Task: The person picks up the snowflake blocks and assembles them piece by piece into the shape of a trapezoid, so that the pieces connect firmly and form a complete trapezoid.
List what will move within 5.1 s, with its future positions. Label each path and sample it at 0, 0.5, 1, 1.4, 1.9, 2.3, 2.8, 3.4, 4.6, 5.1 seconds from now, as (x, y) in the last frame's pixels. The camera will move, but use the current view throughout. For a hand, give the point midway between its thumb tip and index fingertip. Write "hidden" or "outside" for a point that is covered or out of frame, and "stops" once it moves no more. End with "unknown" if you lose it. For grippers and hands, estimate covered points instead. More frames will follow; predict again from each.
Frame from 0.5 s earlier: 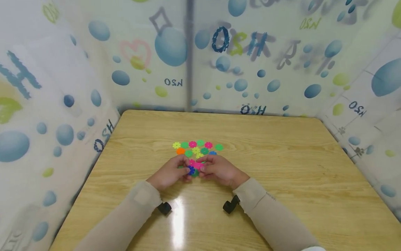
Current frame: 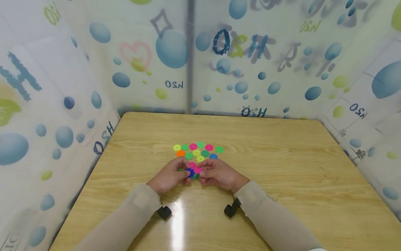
green snowflake block: hidden hidden hidden hidden hidden hidden (215, 165) (214, 169) (202, 171) (201, 170)
right hand: (195, 171) (196, 171) (195, 172) (195, 172) (194, 172) (206, 161) (211, 165) (211, 169) (201, 169) (199, 168)

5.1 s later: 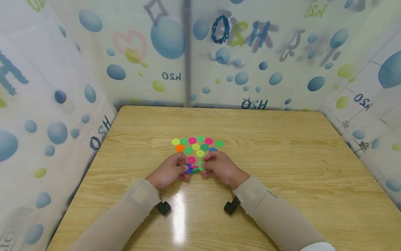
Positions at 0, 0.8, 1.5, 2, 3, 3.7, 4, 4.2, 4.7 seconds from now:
dark blue snowflake block: (189, 169) (188, 169) (181, 163) (180, 163) (180, 164) hidden hidden hidden hidden
pink snowflake block: (194, 167) (193, 167) (189, 163) stops
teal snowflake block: (195, 171) (195, 171) (200, 170) (204, 169) (208, 171) (203, 164) stops
right hand: (199, 164) (198, 163) (194, 164) (200, 165) (202, 173) (198, 164) stops

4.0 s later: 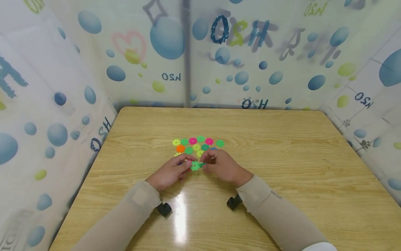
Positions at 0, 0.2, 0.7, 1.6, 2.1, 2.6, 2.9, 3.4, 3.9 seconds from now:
right hand: (198, 165) (198, 166) (198, 166) (198, 165) (199, 162) (199, 164) (198, 165) (203, 159) (203, 166)

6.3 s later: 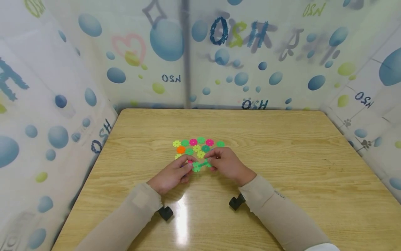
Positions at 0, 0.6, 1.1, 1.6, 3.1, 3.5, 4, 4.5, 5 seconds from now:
dark blue snowflake block: hidden (182, 178) (179, 179) (178, 181) stops
green snowflake block: (197, 167) (194, 168) (188, 166) (187, 168) (188, 172) stops
teal snowflake block: (202, 165) (199, 164) (191, 161) (190, 162) hidden hidden hidden hidden hidden
green snowflake block: (207, 163) (204, 160) (194, 155) (194, 157) (195, 159) stops
green snowflake block: (221, 144) (221, 144) (221, 145) (223, 151) (205, 158) stops
right hand: (203, 159) (202, 157) (216, 146) (220, 150) (202, 157) (201, 159) (201, 163) (203, 157) (210, 157)

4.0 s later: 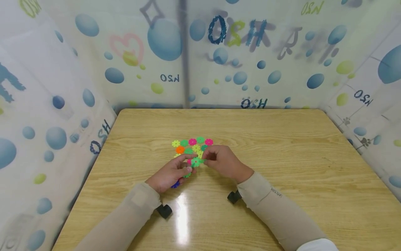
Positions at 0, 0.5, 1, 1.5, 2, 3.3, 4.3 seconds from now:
pink snowflake block: (181, 180) (182, 180) (181, 179) (181, 179) (181, 179) (180, 180) (175, 174)
green snowflake block: (187, 174) (188, 173) (188, 173) (188, 173) (188, 173) (186, 174) (179, 167)
green snowflake block: (195, 162) (195, 161) (195, 161) (195, 161) (195, 161) (195, 162) (183, 154)
green snowflake block: (202, 161) (202, 159) (202, 160) (202, 160) (201, 159) (201, 160) (189, 151)
light blue snowflake block: (214, 152) (214, 152) (213, 154) (217, 160) (211, 159) (208, 160) (195, 148)
left hand: (191, 162) (191, 160) (191, 160) (191, 160) (190, 160) (191, 161) (179, 154)
right hand: (200, 162) (202, 157) (209, 157) (212, 161) (208, 156) (205, 157) (195, 167)

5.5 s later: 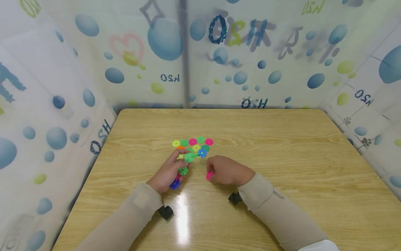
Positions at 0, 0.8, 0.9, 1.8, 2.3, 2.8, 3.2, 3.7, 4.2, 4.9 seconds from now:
pink snowflake block: (210, 176) (211, 151) (211, 151) stops
pink snowflake block: (209, 142) (209, 142) (209, 142) (209, 142) (209, 142) (209, 142) (215, 152) (216, 157) (217, 160) (218, 154)
right hand: (207, 177) (208, 151) (208, 151) (205, 156) (205, 153) (208, 150) (214, 153) (213, 158) (214, 155) (213, 151)

